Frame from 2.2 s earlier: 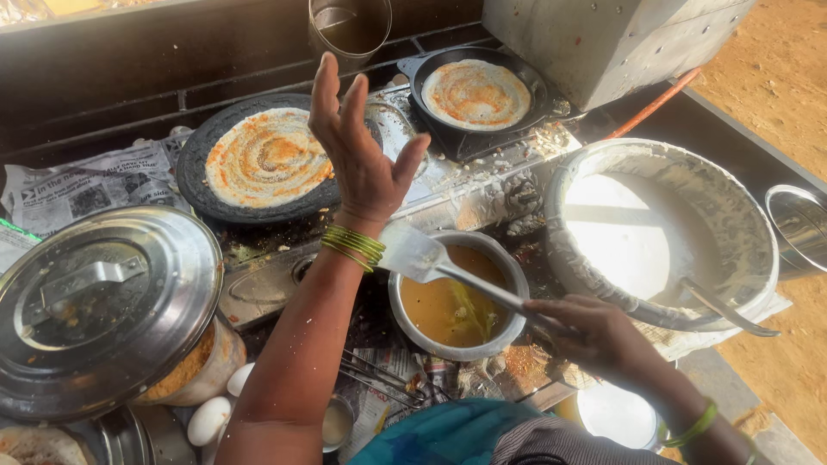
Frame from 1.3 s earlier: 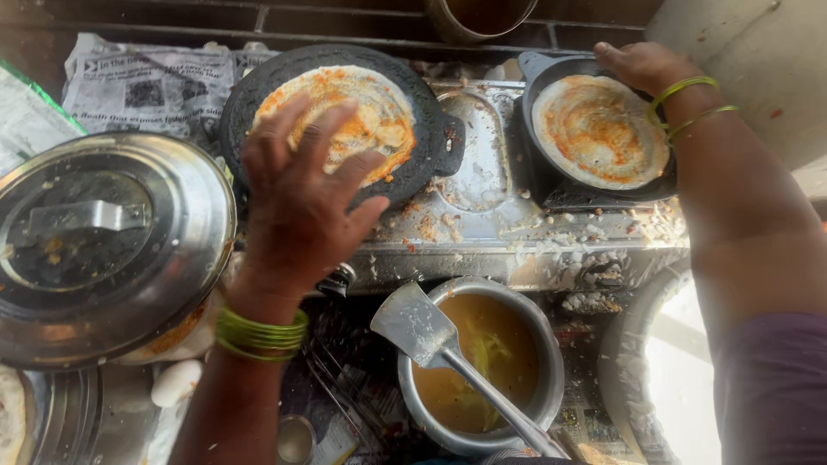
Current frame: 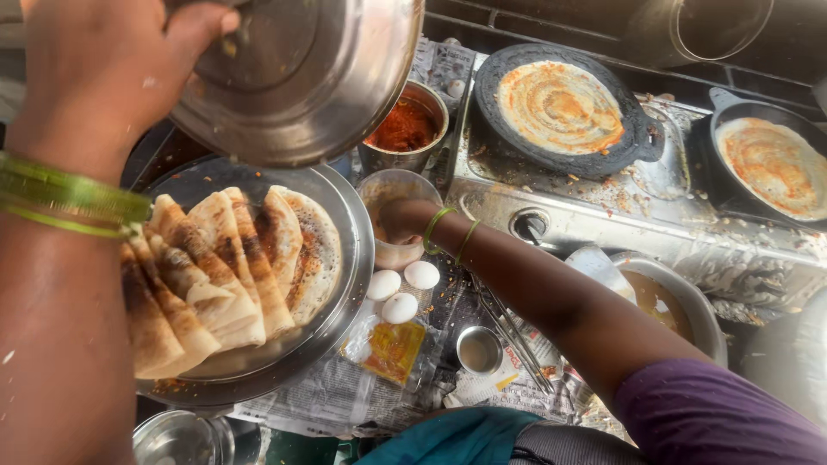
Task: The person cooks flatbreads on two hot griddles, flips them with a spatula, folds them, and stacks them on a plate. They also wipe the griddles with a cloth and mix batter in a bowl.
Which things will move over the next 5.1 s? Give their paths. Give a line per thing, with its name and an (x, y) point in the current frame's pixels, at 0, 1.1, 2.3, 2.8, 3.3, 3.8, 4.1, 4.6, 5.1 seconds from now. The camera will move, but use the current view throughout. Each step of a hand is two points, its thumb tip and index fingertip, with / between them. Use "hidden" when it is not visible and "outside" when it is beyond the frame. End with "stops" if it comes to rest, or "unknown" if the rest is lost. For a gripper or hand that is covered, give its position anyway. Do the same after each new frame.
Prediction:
steel spatula: (618, 287) (618, 287) (618, 287) (618, 287) (618, 287) (618, 287) (618, 287) (656, 302) (702, 238)
round steel lid with handle: (291, 58) (336, 156) (405, 158) stops
black stove knob: (531, 227) (531, 227) hidden hidden (547, 199) (544, 202) (552, 205) (550, 204) (554, 211)
left hand: (202, 26)/(188, 13) (327, 140)/(330, 118) (552, 250)/(548, 200) (584, 244)/(580, 197) (616, 254)/(615, 211) (595, 238)/(577, 223) (552, 238)/(528, 202) (554, 213)/(526, 215) (553, 219)/(525, 195)
right hand: (400, 240)/(402, 240) outside (634, 112)/(625, 99) (643, 285)/(638, 283) (686, 354)/(696, 314) (764, 237)/(750, 236) (769, 235)/(760, 244) (706, 296)/(710, 299) (769, 324)/(776, 281)

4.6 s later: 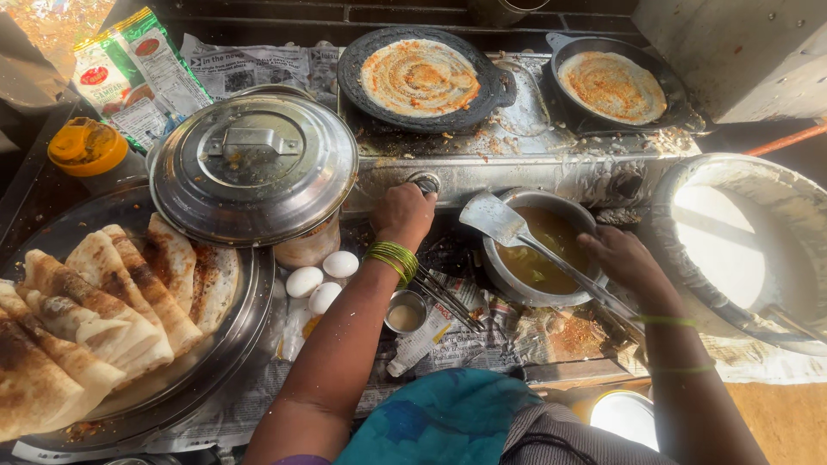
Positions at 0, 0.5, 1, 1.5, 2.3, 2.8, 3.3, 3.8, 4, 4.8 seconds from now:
steel spatula: (549, 256) (558, 188) (575, 103) (494, 131) (499, 119) (472, 81) (479, 115) (434, 121) (427, 127) (473, 109)
larger dosa with orange spice: (420, 78) (420, 78) (420, 78) (420, 78) (426, 75) (403, 67) (404, 76) stops
left hand: (436, 194)/(415, 202) (433, 200)/(404, 184) (440, 202)/(395, 169) (439, 200)/(396, 175) (404, 100)/(380, 100) (342, 15)/(324, 1) (341, 38)/(316, 13) (363, 73)/(331, 35) (354, 90)/(316, 50) (395, 87)/(325, 1)
right hand: (582, 239)/(590, 242) (614, 249)/(613, 211) (598, 145)/(592, 126) (528, 174)/(522, 147) (519, 153)/(514, 127) (498, 115)/(489, 90) (518, 166)/(506, 140) (449, 170)/(443, 133) (440, 164)/(437, 132) (494, 155)/(490, 131)

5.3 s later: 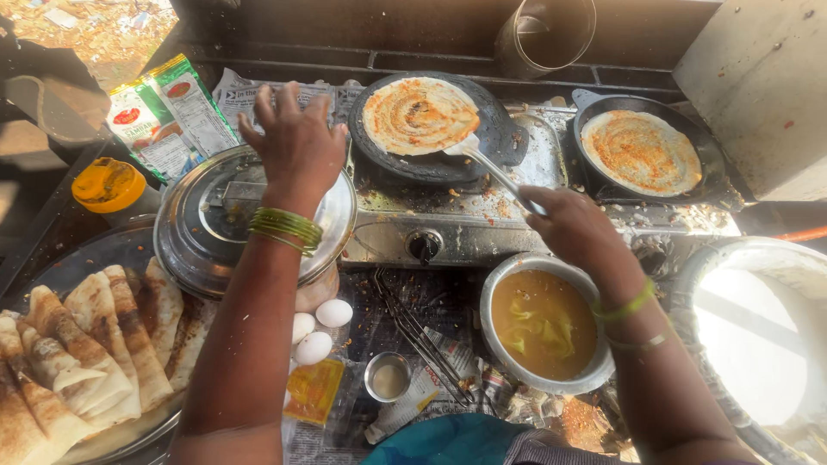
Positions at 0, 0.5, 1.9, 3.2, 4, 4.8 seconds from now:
steel spatula: (494, 171) (501, 151) (575, 142) (487, 139) outside outside
left hand: (346, 126)/(325, 99) (352, 140)/(325, 112) (287, 16)/(290, 48) (385, 108)/(383, 128) (593, 210)/(567, 167) (652, 206)/(644, 130)
right hand: (525, 214)/(518, 192) (525, 192)/(527, 170) (642, 203)/(633, 180) (528, 202)/(519, 174) outside outside

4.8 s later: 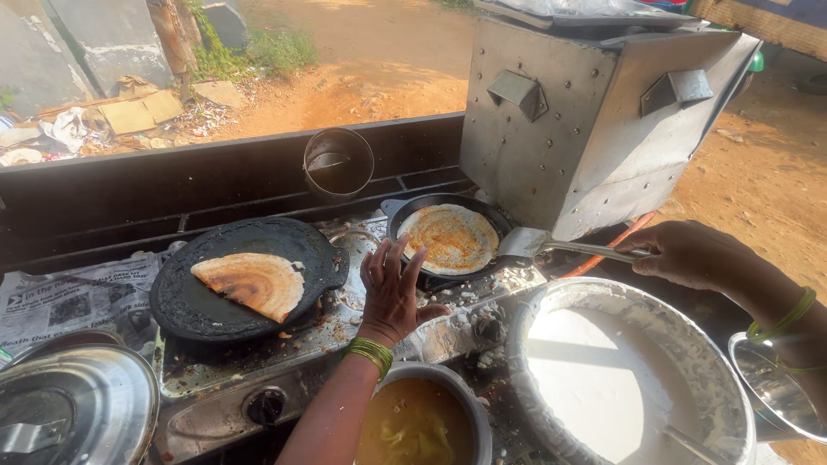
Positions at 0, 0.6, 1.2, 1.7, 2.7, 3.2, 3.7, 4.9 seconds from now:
steel spatula: (575, 247) (539, 281) (481, 275) (476, 290) (522, 302) outside stops
smaller dosa with orange spice: (447, 239) (447, 235) (449, 232) (439, 234) (439, 268) (439, 268) (439, 268) (466, 270)
left hand: (451, 312)/(423, 250) (449, 312)/(425, 260) (450, 307)/(424, 255) (409, 278)/(407, 244) (408, 314)/(403, 301) (297, 376)/(280, 384) (159, 459)/(165, 456) (275, 444)/(252, 426)
right hand: (635, 265)/(616, 248) (594, 318)/(580, 288) (493, 317)/(495, 287) (486, 324)/(482, 295) (561, 397)/(564, 357) outside (285, 345)/(286, 341) (475, 265)/(462, 251)

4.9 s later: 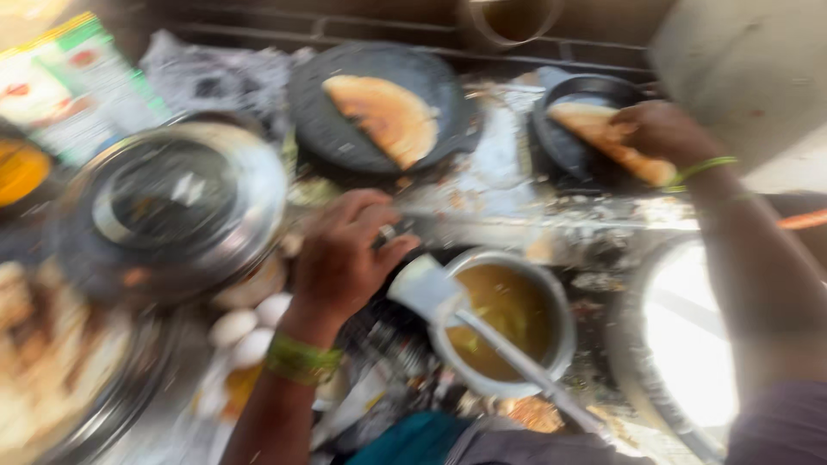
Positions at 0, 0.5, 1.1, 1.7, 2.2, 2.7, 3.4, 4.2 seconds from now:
steel spatula: (498, 342) (498, 342) (498, 342) (498, 342) (498, 342) (486, 337) (470, 329) (653, 153)
smaller dosa with orange spice: (610, 142) hidden hidden hidden hidden (604, 129) (604, 129) (625, 87)
left hand: (412, 240)/(391, 218) (203, 340)/(181, 322) outside outside outside outside (305, 119)/(303, 97) (464, 96)/(460, 90)
right hand: (622, 139)/(612, 118) (413, 221)/(412, 215) outside outside outside (27, 269)/(57, 244) (520, 389)/(521, 336) (653, 212)/(666, 178)

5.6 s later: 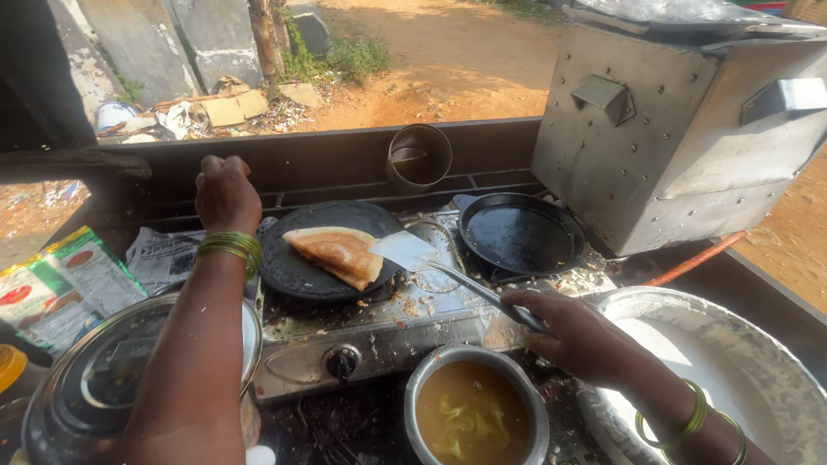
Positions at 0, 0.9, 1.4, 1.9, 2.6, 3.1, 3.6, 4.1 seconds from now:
steel spatula: (459, 278) (340, 358) (358, 332) (359, 358) (298, 382) outside outside (486, 421)
larger dosa with orange spice: (329, 262) (332, 287) (344, 251) (328, 298) (236, 313) outside outside outside
smaller dosa with orange spice: (339, 251) (340, 269) (348, 235) (332, 285) (228, 293) outside outside outside
left hand: (240, 173)/(244, 172) outside outside outside outside outside outside outside
right hand: (520, 340)/(499, 293) (409, 388)/(404, 358) (427, 356)/(419, 325) (418, 384)/(413, 349) (395, 374)/(378, 337) outside outside/(5, 464) outside/(578, 452)

